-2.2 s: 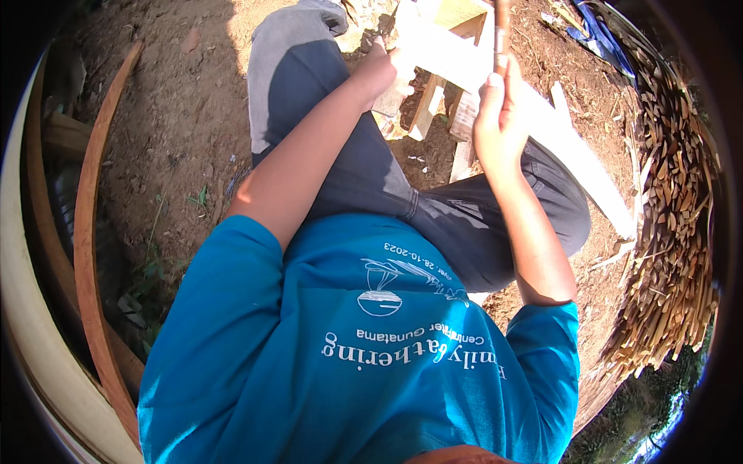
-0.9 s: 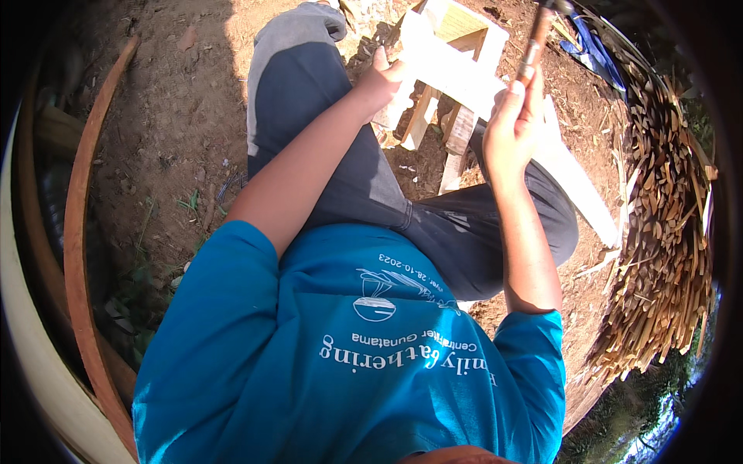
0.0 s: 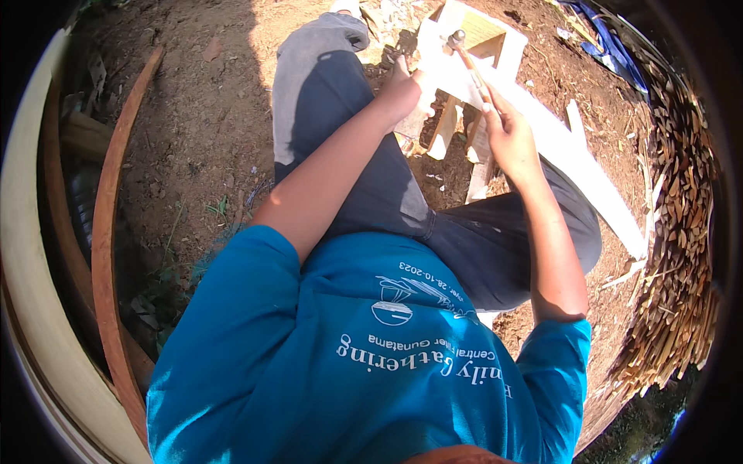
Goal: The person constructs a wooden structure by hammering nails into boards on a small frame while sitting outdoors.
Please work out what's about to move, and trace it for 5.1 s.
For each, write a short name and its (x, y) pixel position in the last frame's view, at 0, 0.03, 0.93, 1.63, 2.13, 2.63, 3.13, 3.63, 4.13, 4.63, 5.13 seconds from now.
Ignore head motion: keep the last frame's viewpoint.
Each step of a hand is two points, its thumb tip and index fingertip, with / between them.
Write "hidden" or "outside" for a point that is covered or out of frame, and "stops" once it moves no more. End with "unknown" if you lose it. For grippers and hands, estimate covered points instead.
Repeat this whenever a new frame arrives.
wooden-handled hammer: (476, 77) (484, 70) (498, 40) (495, 39) (494, 45) (492, 74) (505, 82) (506, 83) (504, 78) (494, 70) (496, 71)
small metal nail: hidden hidden hidden hidden (221, 184) (395, 59) (436, 68) (440, 67) stops
left hand: (435, 70)/(414, 62) (432, 71)/(409, 60) (234, 199)/(229, 193) (249, 194)/(245, 191) (230, 185)/(227, 187) (391, 68)/(393, 53) (433, 68)/(445, 54) (434, 70)/(440, 61) stops
right hand: (496, 110)/(500, 85) (503, 106)/(505, 82) (486, 62)/(487, 50) (486, 62)/(489, 51) (484, 61)/(485, 52) (489, 55)/(487, 44) (497, 56)/(491, 41) (501, 54)/(492, 39) (497, 55)/(493, 35) (480, 57)/(494, 41) (482, 58)/(492, 37)

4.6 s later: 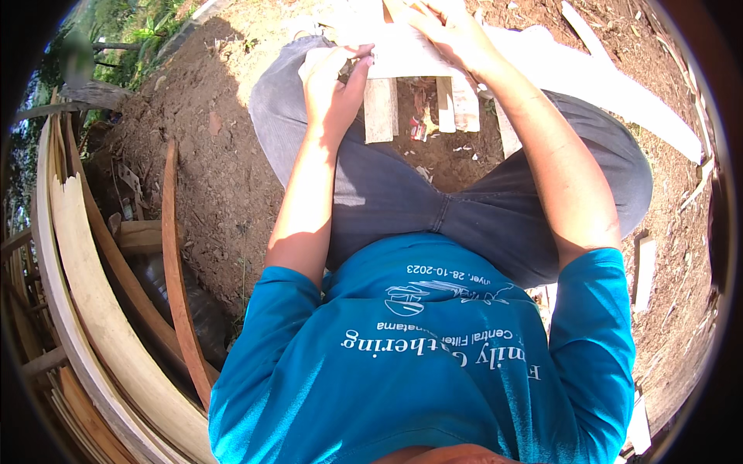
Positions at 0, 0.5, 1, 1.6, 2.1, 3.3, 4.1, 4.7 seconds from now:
wooden-handled hammer: (435, 20) (434, 20) (449, 12) (425, 70) (451, 39) (470, 6) (419, 60) (419, 59)
left hand: (369, 60)/(370, 49) (367, 60)/(369, 48) (370, 61)/(367, 52) (373, 60)/(360, 55) (378, 65)/(350, 39) (369, 75)/(395, 86) stops
right hand: (407, 18)/outside (407, 18)/outside (422, 16)/outside (464, 98)/(455, 72) (464, 84)/(451, 52) (477, 84)/(465, 51) (466, 87)/(459, 50) (462, 80)/(453, 46)

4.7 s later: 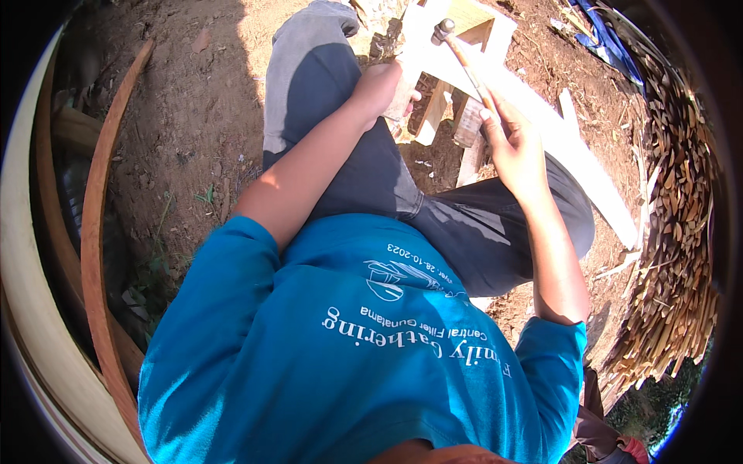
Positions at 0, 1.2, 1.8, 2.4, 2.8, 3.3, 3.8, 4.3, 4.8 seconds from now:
wooden-handled hammer: (470, 73) (479, 57) (463, 79) (464, 82) (479, 60) (460, 85) (513, 49) (457, 84) (454, 76)
left hand: (404, 61)/(415, 79) (401, 58)/(410, 80) (404, 57)/(419, 70) (410, 59)/(421, 66) (406, 58)/(415, 75) (409, 62)/(419, 66) stops
right hand: (496, 106)/(501, 79) (483, 108)/(487, 82) (480, 111)/(488, 83) (485, 110)/(495, 83) (487, 102)/(498, 73) (481, 109)/(491, 79) (495, 96)/(505, 66) (475, 105)/(486, 76) (466, 113)/(473, 87)

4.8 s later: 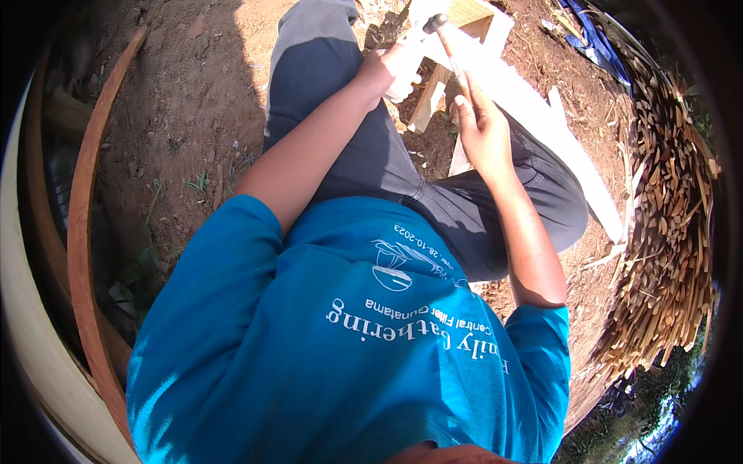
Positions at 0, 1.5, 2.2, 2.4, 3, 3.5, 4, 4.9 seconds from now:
wooden-handled hammer: (455, 67) (473, 55) (509, 50) (480, 56) (555, 70) (473, 47) (450, 76) (444, 71)
left hand: (405, 51)/(414, 57) (403, 48)/(412, 59) (384, 42)/(407, 51) (389, 40)/(416, 53) (385, 36)/(415, 56) (376, 32)/(409, 48) (375, 27)/(416, 41) (375, 26)/(414, 38)
right hand: (466, 101)/(472, 77) (475, 91)/(483, 67) (491, 88)/(503, 59) (471, 101)/(481, 72) (484, 91)/(499, 61) (473, 89)/(485, 56) (472, 99)/(478, 74) (467, 94)/(472, 67)

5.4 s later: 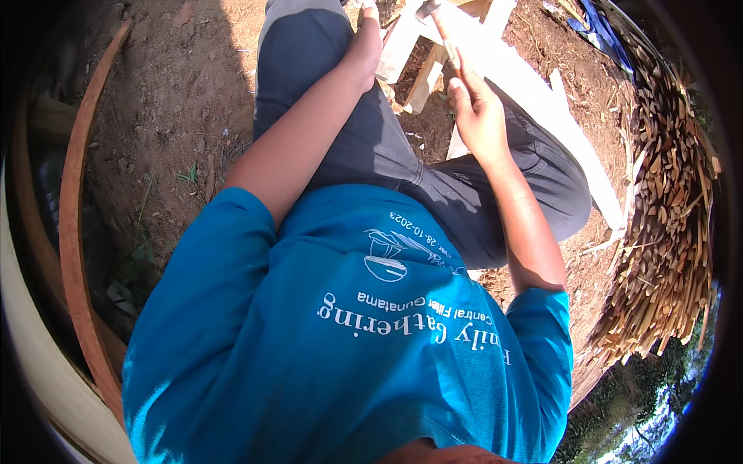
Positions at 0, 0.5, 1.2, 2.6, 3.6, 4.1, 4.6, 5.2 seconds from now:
wooden-handled hammer: (453, 56) (478, 42) (517, 314) (466, 287) (516, 357) (525, 313) (515, 184) (606, 277)
short pale wood offcut: hidden hidden (528, 177) (528, 177) (528, 177) (528, 177) (524, 158) (592, 210)
thin brown stick: hidden hidden hidden hidden (495, 303) (506, 297) (518, 291) hidden
left hand: (368, 6)/(409, 27) (364, 10)/(403, 33) outside/(364, 10) outside outside outside outside (384, 9)/outside
right hand: (464, 83)/(469, 57) (459, 80)/(466, 53) (513, 301)/(505, 303) (465, 262)/(465, 268) (527, 345)/(518, 351) (532, 294)/(524, 300) (499, 169)/(500, 180) (610, 250)/(601, 260)

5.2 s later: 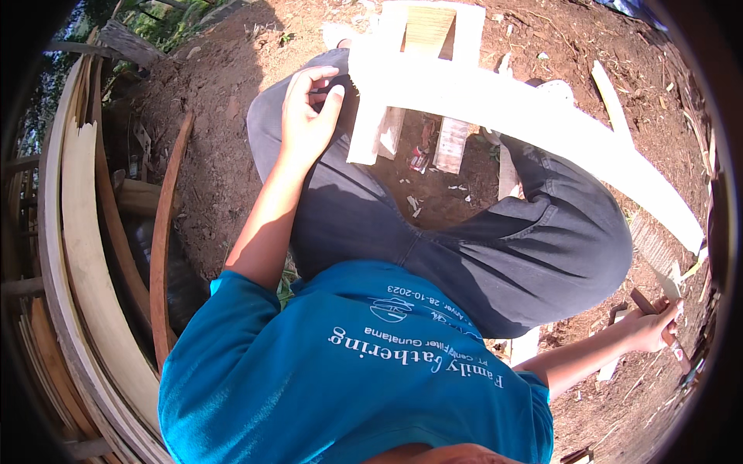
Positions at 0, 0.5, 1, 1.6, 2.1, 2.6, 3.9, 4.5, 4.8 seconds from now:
wooden-handled hammer: (671, 341) (668, 63) (617, 57) (625, 63) (635, 80) (616, 93) (575, 64) (588, 72) (609, 74)
short pale wood offcut: (656, 253) (573, 66) (536, 83) (538, 77) (548, 82) (559, 93) (529, 110) (534, 109) (534, 105)
long curved pale board: (546, 118) (546, 118) (554, 129) (542, 125) (549, 133) (544, 125) stops
small metal nail: hidden hidden hidden hidden hidden hidden (279, 221) (284, 82) (372, 68)
left hand: (341, 90)/(335, 73) (423, 141)/(429, 131) (422, 111)/(434, 127) (408, 101)/(422, 104) (425, 96)/(440, 101) (266, 174)/(273, 167) (284, 228)/(273, 226) (281, 85)/(282, 82) (367, 70)/(366, 60)
right hand: (680, 303)/(670, 317) (644, 33)/(642, 27) (592, 57)/(596, 54) (596, 54)/(599, 48) (609, 58)/(616, 54) (606, 62)/(608, 50) (558, 73)/(564, 78) (565, 74)/(572, 73) (582, 62)/(593, 69)

